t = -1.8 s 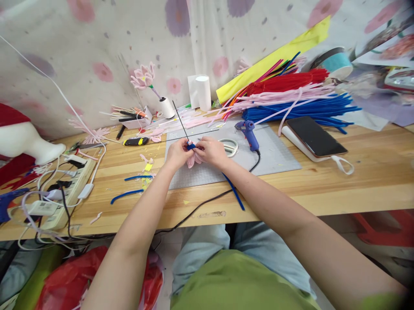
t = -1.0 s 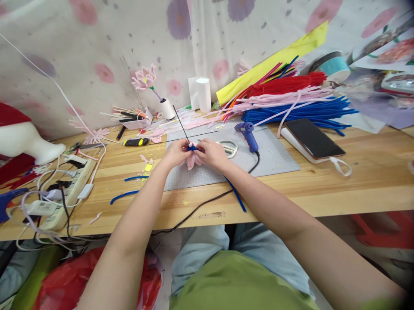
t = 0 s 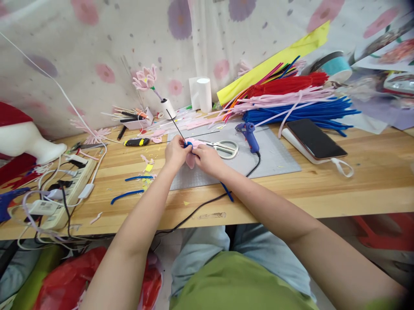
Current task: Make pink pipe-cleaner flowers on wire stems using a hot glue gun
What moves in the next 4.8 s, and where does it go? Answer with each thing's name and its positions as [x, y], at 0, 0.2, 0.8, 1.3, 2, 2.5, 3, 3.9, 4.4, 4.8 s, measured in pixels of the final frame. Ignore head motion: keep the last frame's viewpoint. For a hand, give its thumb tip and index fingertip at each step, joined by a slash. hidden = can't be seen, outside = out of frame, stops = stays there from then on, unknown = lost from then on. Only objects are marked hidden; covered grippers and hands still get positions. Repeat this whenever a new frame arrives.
blue pipe cleaner: [224, 186] [227, 186] [227, 184] [230, 184] [225, 181] [231, 183] [194, 150] [194, 152] [196, 152] [193, 150]
left hand: [189, 147]/[185, 143] [193, 148]/[188, 143] [191, 146]/[193, 147] [192, 145]/[191, 146] [192, 147]/[191, 150] [188, 142]/[184, 144] [190, 142]/[187, 145] [192, 146]/[190, 149] [194, 145]/[192, 146] [190, 143]/[190, 144]
right hand: [194, 156]/[191, 156] [196, 156]/[193, 157] [198, 156]/[194, 155] [199, 155]/[197, 155] [198, 154]/[195, 154] [199, 154]/[197, 156] [196, 156]/[197, 160] [198, 157]/[199, 159] [200, 155]/[199, 157] [196, 155]/[196, 157]

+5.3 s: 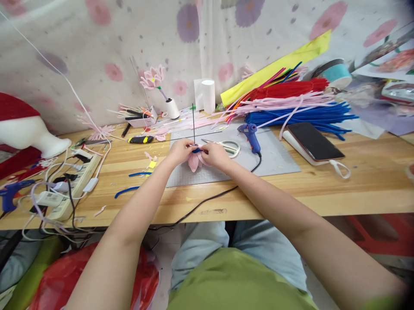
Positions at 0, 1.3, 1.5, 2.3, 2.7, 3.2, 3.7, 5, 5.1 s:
left hand: [197, 147]/[197, 150] [194, 149]/[194, 150] [194, 147]/[195, 147] [194, 143]/[192, 146] [195, 147]/[194, 145] [196, 146]/[193, 150] [196, 144]/[191, 148] [191, 148]/[186, 150] [191, 147]/[186, 149]

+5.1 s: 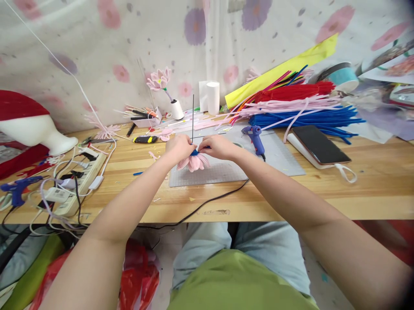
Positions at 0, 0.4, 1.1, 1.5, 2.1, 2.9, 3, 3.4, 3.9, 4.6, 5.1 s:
pink pipe-cleaner flower on wire stem: [195, 160] [196, 161] [194, 154] [193, 152] [189, 151] [195, 154] stops
blue pipe cleaner: [195, 153] [195, 153] [192, 148] [189, 147] [184, 146] [191, 149] [191, 149] [191, 148] [192, 149] [189, 149] [196, 150]
white-handled scissors: [237, 146] [237, 146] [237, 146] [223, 147] [218, 143] [218, 145] [218, 145] [214, 145] [215, 149] [222, 148] [232, 146]
short blue pipe-cleaner piece: hidden hidden [202, 141] [196, 137] [191, 136] [201, 140] [202, 140] [200, 137] [201, 137] [215, 126] [215, 126]
left hand: [196, 147]/[190, 149] [193, 147]/[192, 149] [186, 144]/[184, 147] [182, 143]/[182, 147] [177, 141]/[179, 145] [185, 143]/[185, 147] [185, 144]/[185, 147] [185, 143]/[185, 147] [186, 145]/[185, 148] [186, 145]/[187, 146] [193, 146]/[194, 147]
right hand: [202, 150]/[198, 153] [203, 152]/[200, 154] [220, 143]/[218, 142] [230, 153]/[231, 148] [221, 150]/[225, 143] [213, 152]/[220, 144] [214, 152]/[220, 145] [213, 151]/[221, 148] [213, 153]/[221, 151] [222, 151]/[226, 145] [198, 150]/[202, 148]

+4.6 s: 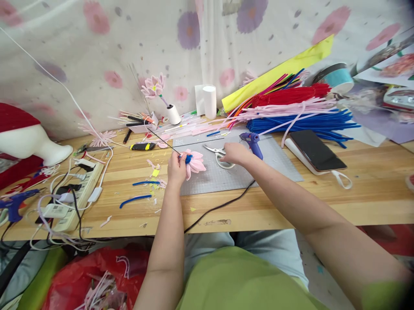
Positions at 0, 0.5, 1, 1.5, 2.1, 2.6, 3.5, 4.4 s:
white-handled scissors: [221, 156] [230, 157] stops
right hand: [220, 158]/[224, 151] [197, 160]/[201, 156] [213, 148]/[212, 146] [200, 152]/[199, 152] [197, 153]/[199, 155] [207, 147]/[206, 150] [211, 149]/[215, 153] [248, 149]/[259, 157]

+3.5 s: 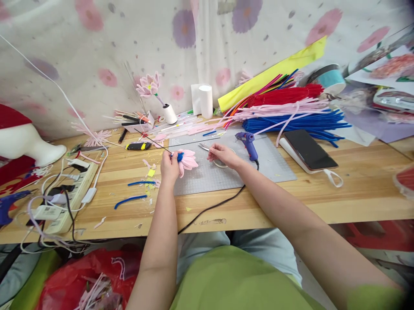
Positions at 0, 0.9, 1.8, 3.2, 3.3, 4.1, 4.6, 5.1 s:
pink pipe-cleaner flower on wire stem: [186, 159] [194, 160] [199, 162] [198, 162] [198, 162] [198, 161] [198, 160] [202, 158]
blue pipe cleaner: [180, 157] [189, 157] [195, 158] [193, 158] [193, 158] [194, 158] [193, 156] [199, 154]
blue hot glue gun: [248, 143] [248, 142] [224, 145] [217, 147] [217, 147] [234, 141] [241, 137] [242, 140]
left hand: [176, 153]/[176, 154] [185, 152]/[186, 153] [191, 152]/[190, 155] [190, 153]/[189, 156] [190, 153]/[189, 156] [190, 153]/[189, 156] [190, 152]/[189, 155] [195, 150]/[196, 152]
right hand: [207, 148]/[211, 153] [243, 149]/[254, 156] [218, 156]/[218, 152] [211, 157]/[212, 154] [212, 157]/[212, 153] [225, 149]/[228, 150] [237, 143]/[239, 139] [213, 153]/[209, 151]

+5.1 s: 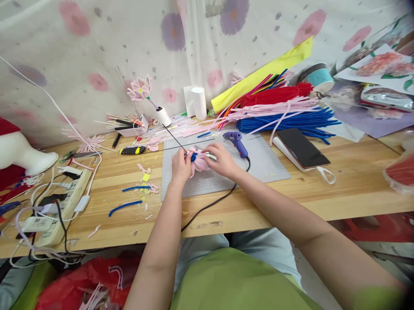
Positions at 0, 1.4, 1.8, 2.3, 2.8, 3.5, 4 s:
pink pipe-cleaner flower on wire stem: [197, 160] [189, 154] [185, 152] [188, 151] [189, 150] [184, 148] [187, 160]
blue pipe cleaner: [193, 157] [192, 159] [186, 156] [189, 156] [190, 153] stops
left hand: [190, 153]/[190, 155] [190, 157]/[191, 158] [189, 159]/[187, 158] [191, 160]/[191, 158] [192, 158]/[191, 158] [187, 158]/[185, 158] [184, 148]/[182, 151]
right hand: [207, 155]/[203, 153] [194, 165]/[191, 159] [192, 162]/[188, 157] [194, 159]/[192, 157] [195, 156]/[192, 154] [190, 154]/[186, 151] [185, 155]/[187, 152]

